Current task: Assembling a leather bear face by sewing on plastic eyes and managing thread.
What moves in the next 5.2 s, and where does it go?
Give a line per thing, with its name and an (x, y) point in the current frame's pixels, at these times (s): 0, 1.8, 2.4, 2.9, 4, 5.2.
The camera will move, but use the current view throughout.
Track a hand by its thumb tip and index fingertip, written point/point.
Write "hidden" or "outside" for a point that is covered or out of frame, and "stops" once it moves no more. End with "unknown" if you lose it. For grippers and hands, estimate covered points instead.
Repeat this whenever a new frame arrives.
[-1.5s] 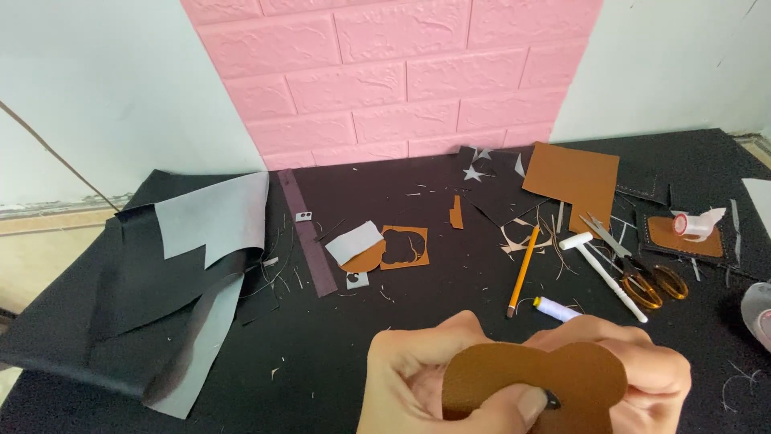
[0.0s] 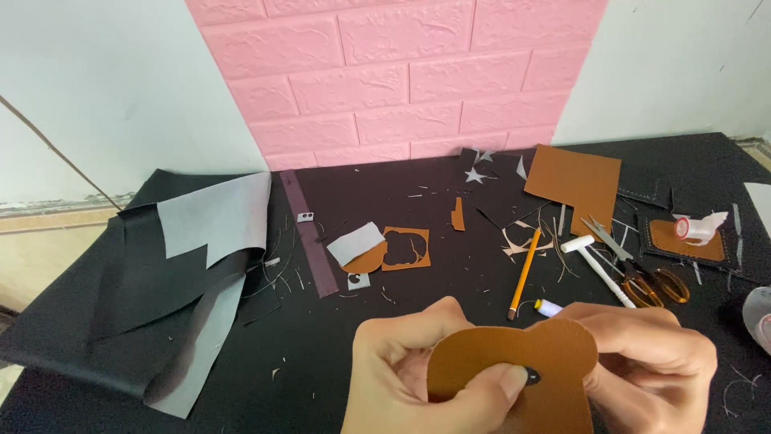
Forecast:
brown leather bear face with black eyes: (516, 380) (526, 395) (516, 383) (511, 378) (491, 328) (428, 269)
left hand: (522, 371)/(500, 390) (536, 390)/(515, 401) (522, 379)/(503, 393) (516, 372)/(501, 385) (484, 296)/(463, 322) (417, 262)/(429, 260)
right hand: (555, 350)/(550, 362) (561, 370)/(567, 377) (561, 378)/(527, 365) (543, 359)/(517, 348) (520, 289)/(509, 287) unknown

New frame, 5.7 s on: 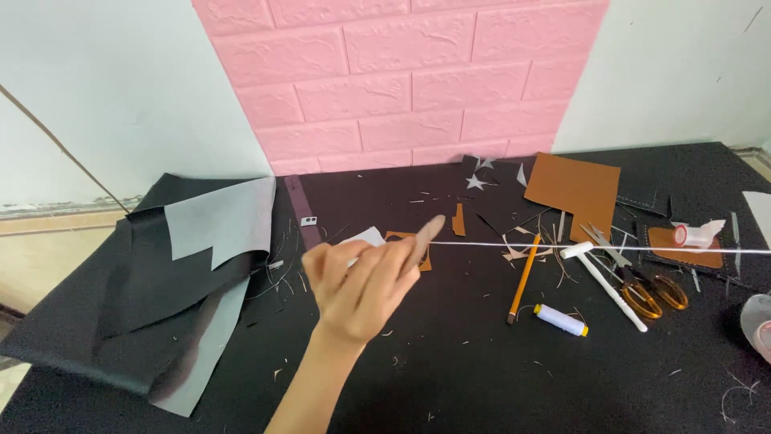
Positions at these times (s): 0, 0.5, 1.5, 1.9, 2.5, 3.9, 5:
brown leather bear face with black eyes: (418, 248) (485, 320) (505, 362) (503, 360) (503, 359) (536, 359) (502, 316)
needle with white thread: hidden (617, 322) (543, 373) (540, 370) (547, 369) (511, 407) (502, 365)
left hand: (433, 216)/(399, 249) (480, 300)/(474, 301) (509, 352)/(497, 363) (508, 348)/(507, 346) (497, 338)/(506, 332) (519, 355)/(505, 343) (494, 299)/(499, 300)

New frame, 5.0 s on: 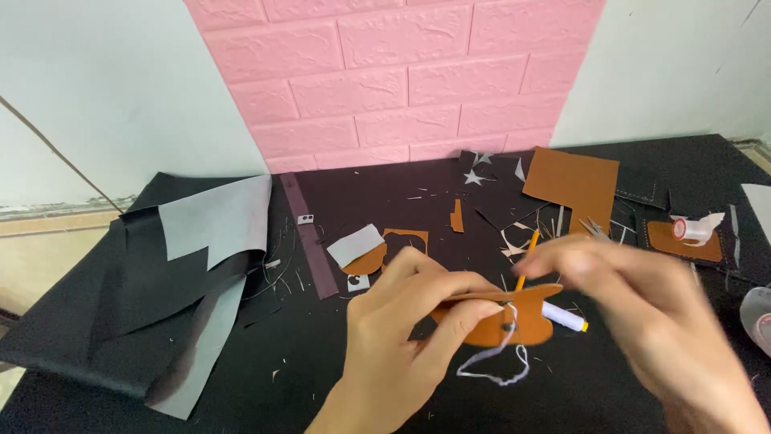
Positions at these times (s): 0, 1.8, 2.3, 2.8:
brown leather bear face with black eyes: (500, 313) (504, 329) (513, 338) (509, 329)
needle with white thread: (500, 362) hidden (631, 265) (626, 262)
left hand: (491, 297)/(496, 297) (494, 306)/(504, 289) (499, 314)/(508, 298) (499, 311)/(508, 290)

